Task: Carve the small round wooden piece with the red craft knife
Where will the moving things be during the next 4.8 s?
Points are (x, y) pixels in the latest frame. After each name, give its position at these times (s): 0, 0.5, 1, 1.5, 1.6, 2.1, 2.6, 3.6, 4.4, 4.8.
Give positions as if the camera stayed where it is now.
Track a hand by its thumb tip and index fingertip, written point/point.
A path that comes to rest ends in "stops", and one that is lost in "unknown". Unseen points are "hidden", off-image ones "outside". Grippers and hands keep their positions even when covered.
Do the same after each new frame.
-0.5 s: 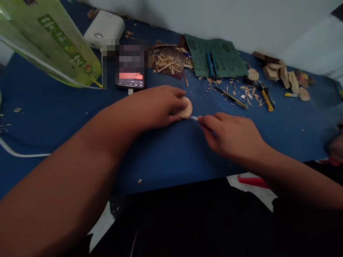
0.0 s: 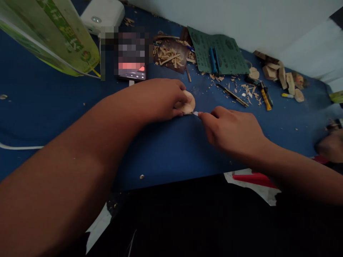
small round wooden disc: (186, 103) (187, 99) (187, 95) (190, 87) (198, 87) (200, 94) (204, 96) (196, 97) (203, 98) (189, 103)
red craft knife: (206, 117) (202, 115) (231, 94) (236, 91) (235, 92) (234, 105) (236, 108) (232, 109) (226, 113) (217, 117)
right hand: (210, 124)/(205, 120) (203, 119)/(198, 117) (233, 97)/(235, 100) (229, 95)/(225, 94) (228, 94)/(224, 92) (229, 110)/(222, 102) (229, 117)/(227, 104) (229, 114)/(218, 113) (223, 115)/(213, 118) (215, 121)/(208, 120)

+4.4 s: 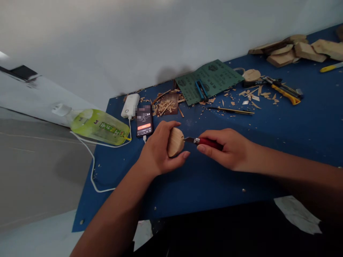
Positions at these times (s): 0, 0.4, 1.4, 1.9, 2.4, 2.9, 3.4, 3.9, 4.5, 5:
small round wooden disc: (176, 142) (172, 145) (170, 143) (169, 143) (169, 142) (169, 142) (167, 141) (168, 143) (169, 144) (169, 145)
red craft knife: (206, 143) (202, 148) (195, 157) (192, 152) (192, 148) (190, 147) (188, 147) (190, 146) stops
left hand: (185, 149)/(182, 127) (165, 118)/(173, 131) unknown
right hand: (197, 149)/(198, 149) (196, 154)/(197, 151) (195, 159)/(195, 157) (186, 156)/(193, 158) (184, 153)/(194, 156) (184, 151)/(193, 151) (182, 152)/(192, 148) (182, 154)/(195, 154) (182, 154)/(197, 153) (183, 155)/(199, 152)

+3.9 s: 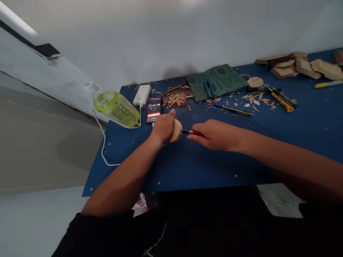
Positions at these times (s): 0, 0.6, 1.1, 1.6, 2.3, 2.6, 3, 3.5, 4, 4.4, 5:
small round wooden disc: (175, 130) (176, 131) (175, 132) (175, 133) (174, 132) (173, 130) (172, 127) (170, 127) (170, 126) (168, 127) (170, 130)
right hand: (188, 138)/(198, 140) (189, 138)/(200, 140) (189, 138)/(202, 139) (188, 141)/(201, 140) (187, 140)/(200, 140) (185, 140)/(198, 141) (183, 136)/(194, 142) (187, 122)/(185, 142) (191, 143)/(192, 138) (192, 139)/(190, 131) (197, 135)/(187, 128)

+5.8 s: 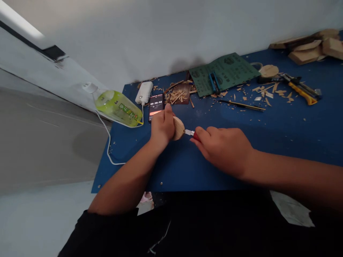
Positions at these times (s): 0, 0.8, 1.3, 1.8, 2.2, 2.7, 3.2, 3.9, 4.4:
small round wooden disc: (177, 128) (175, 127) (166, 128) (160, 130) (165, 129) (159, 122) (166, 125) stops
red craft knife: (197, 136) (196, 136) (192, 140) (191, 143) (193, 140) (194, 125) (195, 129) (194, 130) (193, 131)
left hand: (172, 101)/(175, 121) (165, 102)/(172, 120) (148, 107)/(166, 122) (142, 116)/(158, 124) (158, 129)/(161, 128) (154, 94)/(160, 112) (164, 101)/(168, 115) unknown
right hand: (195, 140)/(201, 138) (186, 138)/(192, 144) (184, 136)/(187, 148) (183, 135)/(186, 150) (186, 130)/(191, 148) (186, 127)/(192, 128) (190, 136)/(185, 129) (192, 136)/(187, 128) (190, 139)/(185, 130)

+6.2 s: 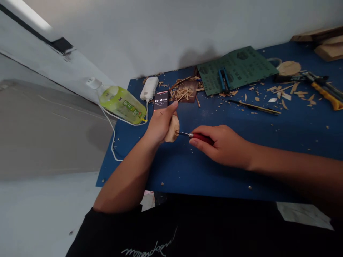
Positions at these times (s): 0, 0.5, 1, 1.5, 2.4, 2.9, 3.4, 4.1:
small round wooden disc: (173, 128) (177, 127) (177, 138) (174, 141) (173, 122) (170, 127) (173, 130) (179, 131)
red craft knife: (199, 137) (199, 137) (201, 143) (202, 146) (197, 130) (199, 136) (198, 139) (202, 140)
left hand: (177, 99)/(174, 121) (176, 101)/(171, 121) (187, 113)/(180, 129) (194, 116)/(184, 135) (165, 100)/(161, 120) (169, 94)/(171, 118) (174, 101)/(175, 121) (176, 102)/(177, 123)
right hand: (190, 143)/(191, 142) (194, 141)/(202, 141) (193, 150)/(208, 152) (195, 155)/(203, 155) (192, 133)/(191, 137) (193, 142)/(189, 139) (192, 145)/(189, 144) (192, 144)/(202, 147)

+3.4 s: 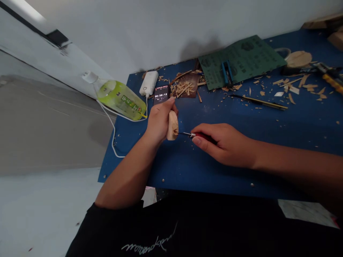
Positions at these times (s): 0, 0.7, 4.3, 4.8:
small round wooden disc: (173, 126) (180, 127) hidden (175, 129)
right hand: (193, 142)/(190, 140) (192, 140)/(203, 144) stops

